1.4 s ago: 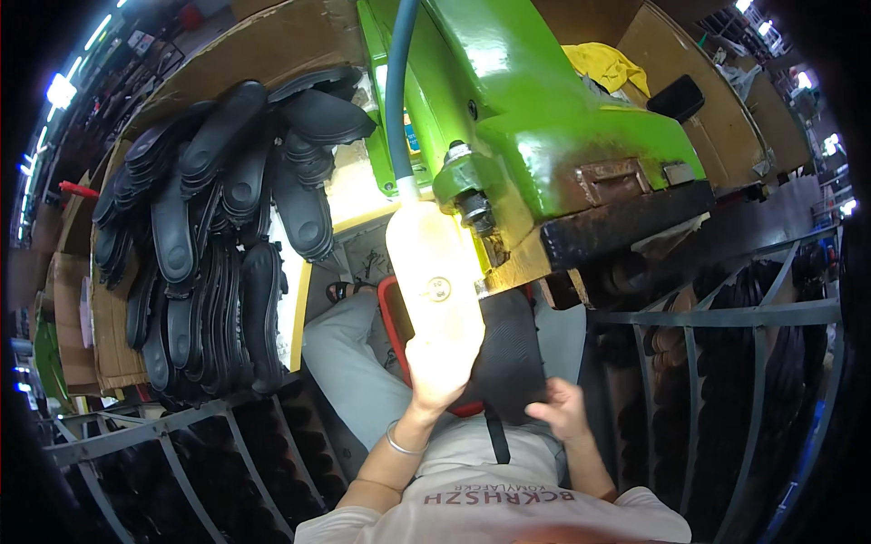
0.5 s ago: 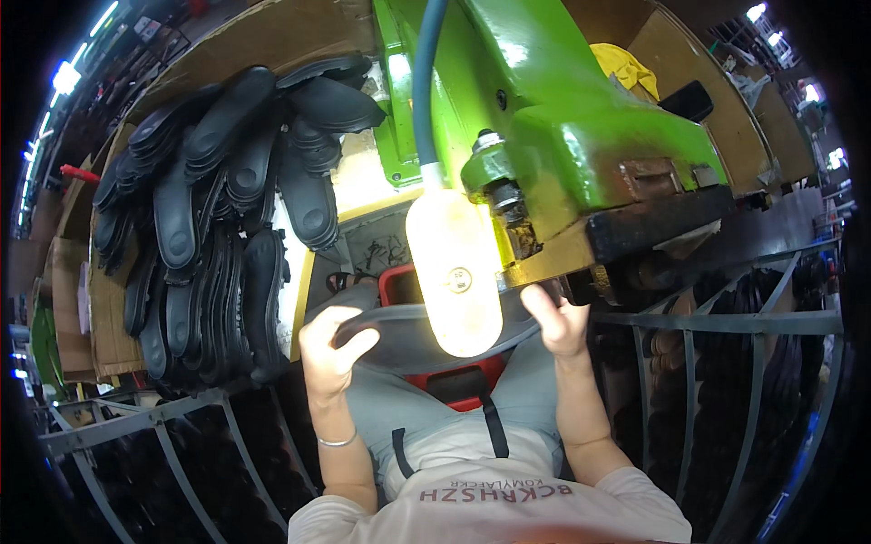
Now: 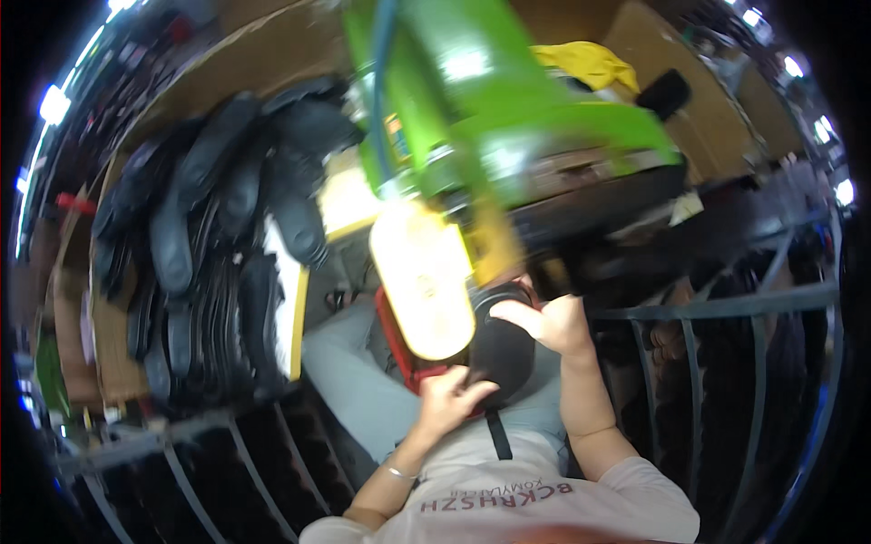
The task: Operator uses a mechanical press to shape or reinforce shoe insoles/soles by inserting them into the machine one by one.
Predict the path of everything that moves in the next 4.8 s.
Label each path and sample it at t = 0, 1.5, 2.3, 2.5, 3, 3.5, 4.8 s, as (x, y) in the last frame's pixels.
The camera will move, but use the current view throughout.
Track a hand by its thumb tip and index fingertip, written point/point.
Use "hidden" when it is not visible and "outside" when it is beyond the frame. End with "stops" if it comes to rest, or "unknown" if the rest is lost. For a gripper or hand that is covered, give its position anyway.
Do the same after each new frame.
black shoe sole: (295, 215) (506, 351) (520, 354) (512, 359) (560, 316) (521, 307) (469, 337)
left hand: (480, 380)/(467, 370) (507, 327)/(500, 314) (512, 311)/(495, 287) (507, 317)/(467, 268) (492, 311)/(482, 304) (443, 328)/(438, 304) (411, 366)/(397, 350)
right hand: (509, 299)/(524, 267) (500, 397)/(499, 377) (521, 406)/(519, 375) (512, 421)/(506, 387) (630, 296)/(630, 269) (597, 272)/(606, 238) (518, 285)/(521, 251)

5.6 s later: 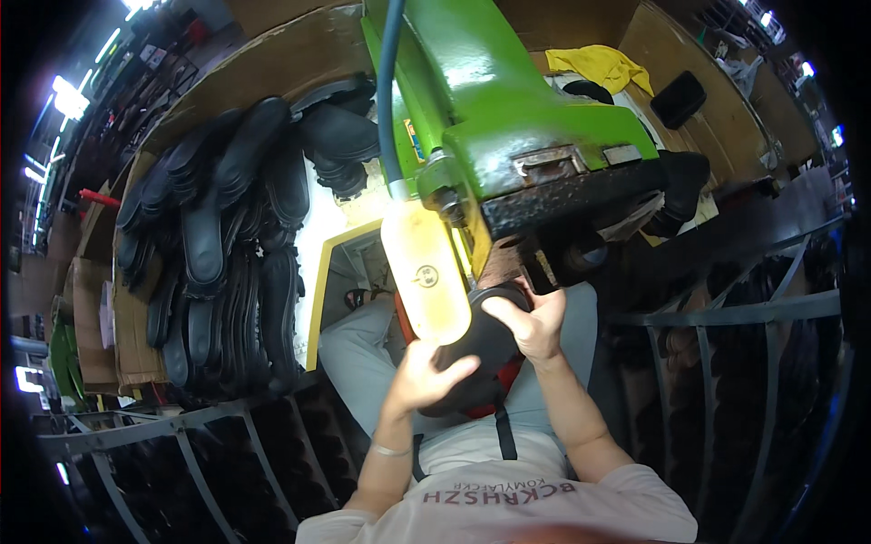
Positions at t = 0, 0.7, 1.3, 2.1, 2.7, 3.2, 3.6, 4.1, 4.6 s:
black shoe sole: (479, 347) (526, 355) (528, 354) (519, 357) (561, 333) (547, 331) (557, 312) (555, 324) (458, 336)
left hand: (470, 355)/(464, 330) (489, 307)/(484, 289) (503, 302)/(488, 301) (503, 301)/(490, 306) (483, 315)/(475, 304) (496, 307)/(476, 295) (490, 326)/(476, 308) (481, 326)/(468, 305) (389, 351)/(378, 340)
right hand: (492, 303)/(515, 269) (531, 422)/(526, 399) (534, 411)/(525, 394) (507, 423)/(498, 406) (617, 342)/(614, 328) (588, 349)/(585, 333) (621, 293)/(618, 283) (625, 313)/(623, 289) (526, 297)/(521, 269)

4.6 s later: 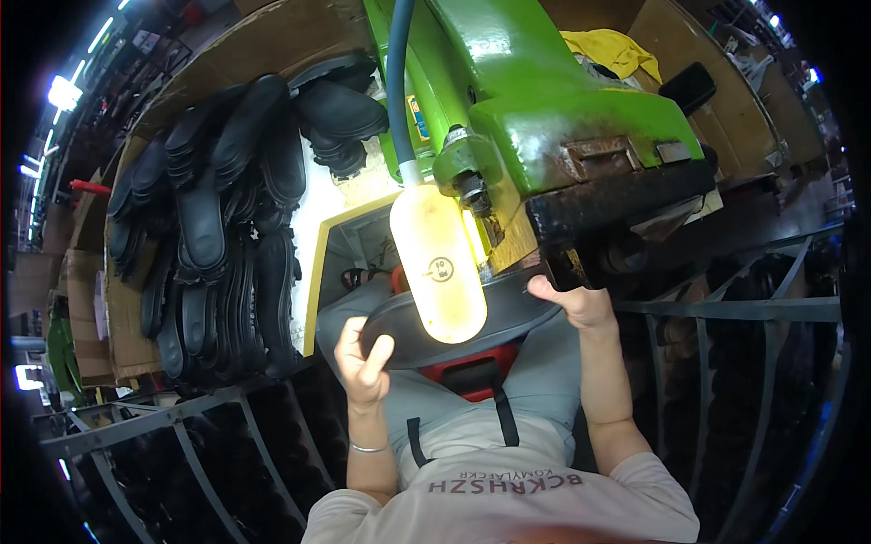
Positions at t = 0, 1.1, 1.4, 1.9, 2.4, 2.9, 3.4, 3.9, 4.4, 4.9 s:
black shoe sole: (463, 324) (514, 322) (497, 339) (507, 319) (523, 288) (554, 271) (655, 134) hidden hidden hidden
black shoe sole: (340, 110) (340, 110) (340, 110) (340, 110) (340, 110) (340, 110) (340, 110) (340, 110) (380, 203) (510, 336)
left hand: (389, 337)/(378, 326) (523, 313)/(515, 294) (501, 291)/(494, 286) (480, 347)/(465, 331) (448, 307)/(427, 296) (492, 330)/(475, 319) (618, 193)/(613, 193) (350, 139)/(325, 145) (394, 241)/(388, 231) (512, 317)/(500, 311)
right hand: (534, 285)/(528, 255) (543, 298)/(547, 284) (538, 279)/(540, 278) (551, 285)/(550, 272) (608, 248)/(609, 244) (648, 228)/(654, 222) (672, 203)/(686, 194) (659, 219)/(664, 210) (517, 293)/(515, 267) (500, 383)/(499, 358)

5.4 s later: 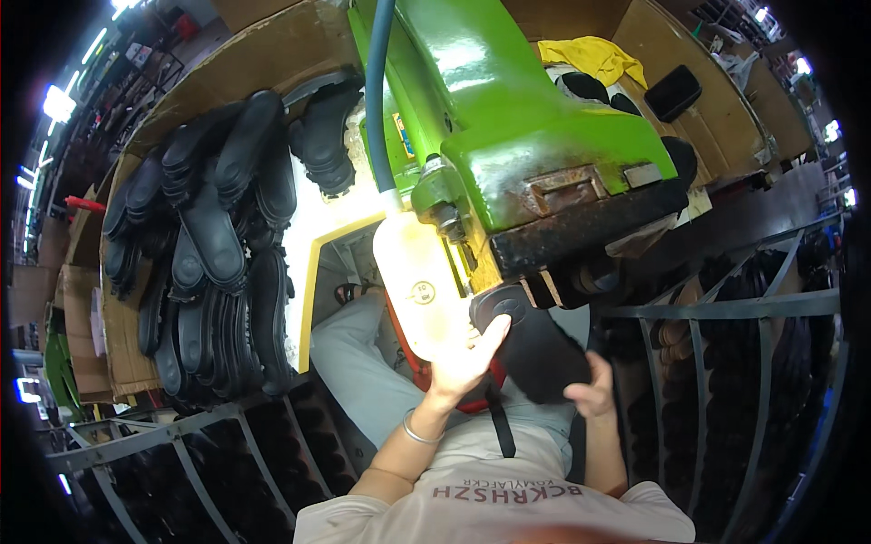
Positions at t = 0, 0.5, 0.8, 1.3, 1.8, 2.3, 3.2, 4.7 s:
black shoe sole: (533, 345) (540, 305) (462, 327) (533, 296) (442, 351) (490, 357) (466, 337) (446, 336)
left hand: (503, 322)/(494, 301) (488, 317)/(476, 295) (410, 335)/(401, 314) (474, 321)/(462, 299) (381, 349)/(378, 338) (496, 319)/(488, 306) (410, 340)/(395, 321) (392, 338)/(382, 315)
right hand: (569, 391)/(571, 353) (617, 244)/(610, 213) (568, 274)/(564, 241) (608, 236)/(604, 205) (532, 284)/(533, 251) (509, 303)/(522, 269) (545, 285)/(546, 254) (537, 276)/(544, 255)

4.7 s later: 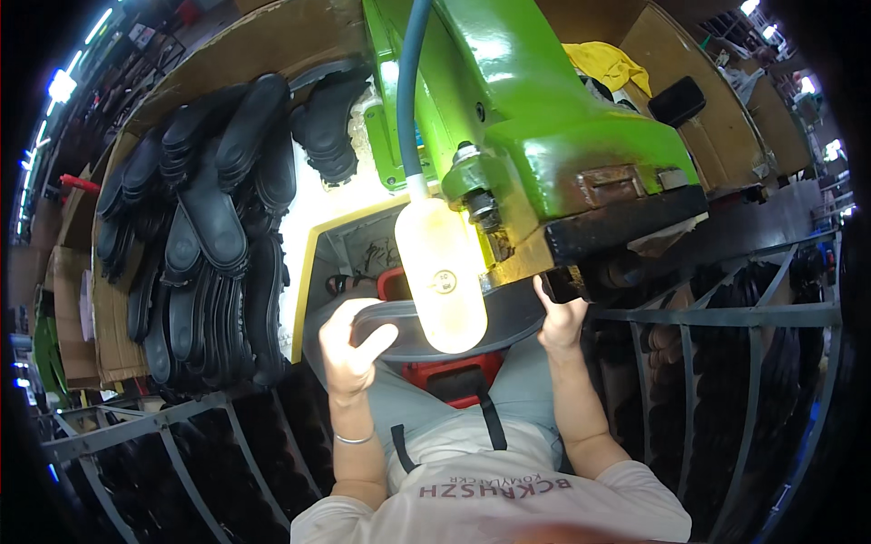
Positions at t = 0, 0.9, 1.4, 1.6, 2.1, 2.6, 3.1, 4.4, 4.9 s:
black shoe sole: (449, 329) (484, 332) (626, 208) (645, 176) (660, 171) (631, 265) (515, 293) (644, 142) hidden
left hand: (391, 330)/(381, 306) (440, 366)/(431, 352) (578, 279)/(567, 266) (603, 234)/(599, 216) (614, 219)/(617, 204) (538, 302)/(557, 286) (453, 310)/(439, 296) (622, 172)/(614, 177) (349, 171)/(328, 175)
right hand: (539, 273)/(546, 254) (560, 283)/(556, 274) (664, 209)/(681, 195) (660, 211)/(670, 201) (660, 218)/(668, 207) (675, 255)/(692, 215) (570, 238)/(577, 212) unknown

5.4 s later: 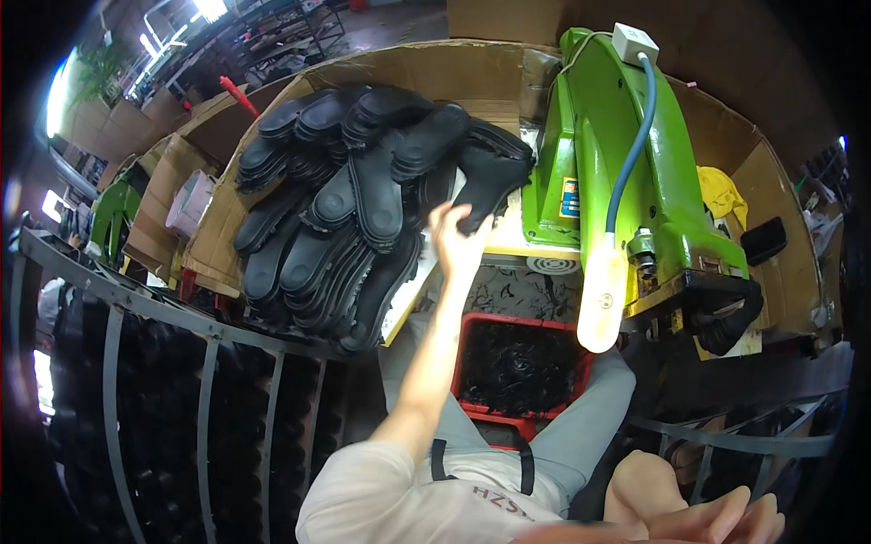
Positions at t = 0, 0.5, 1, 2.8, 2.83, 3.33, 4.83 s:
black shoe sole: (487, 182) (526, 382) (579, 399) (613, 396) (618, 396) (558, 353) (752, 302)
black shoe sole: hidden (489, 179) (489, 179) (489, 179) (489, 179) (489, 179) (353, 245)
left hand: (486, 223)/(464, 210) (495, 385)/(492, 325) (591, 366)/(578, 369) (568, 374)/(568, 354) (570, 374)/(571, 352) (508, 340)/(506, 320) (287, 282)/(260, 279)

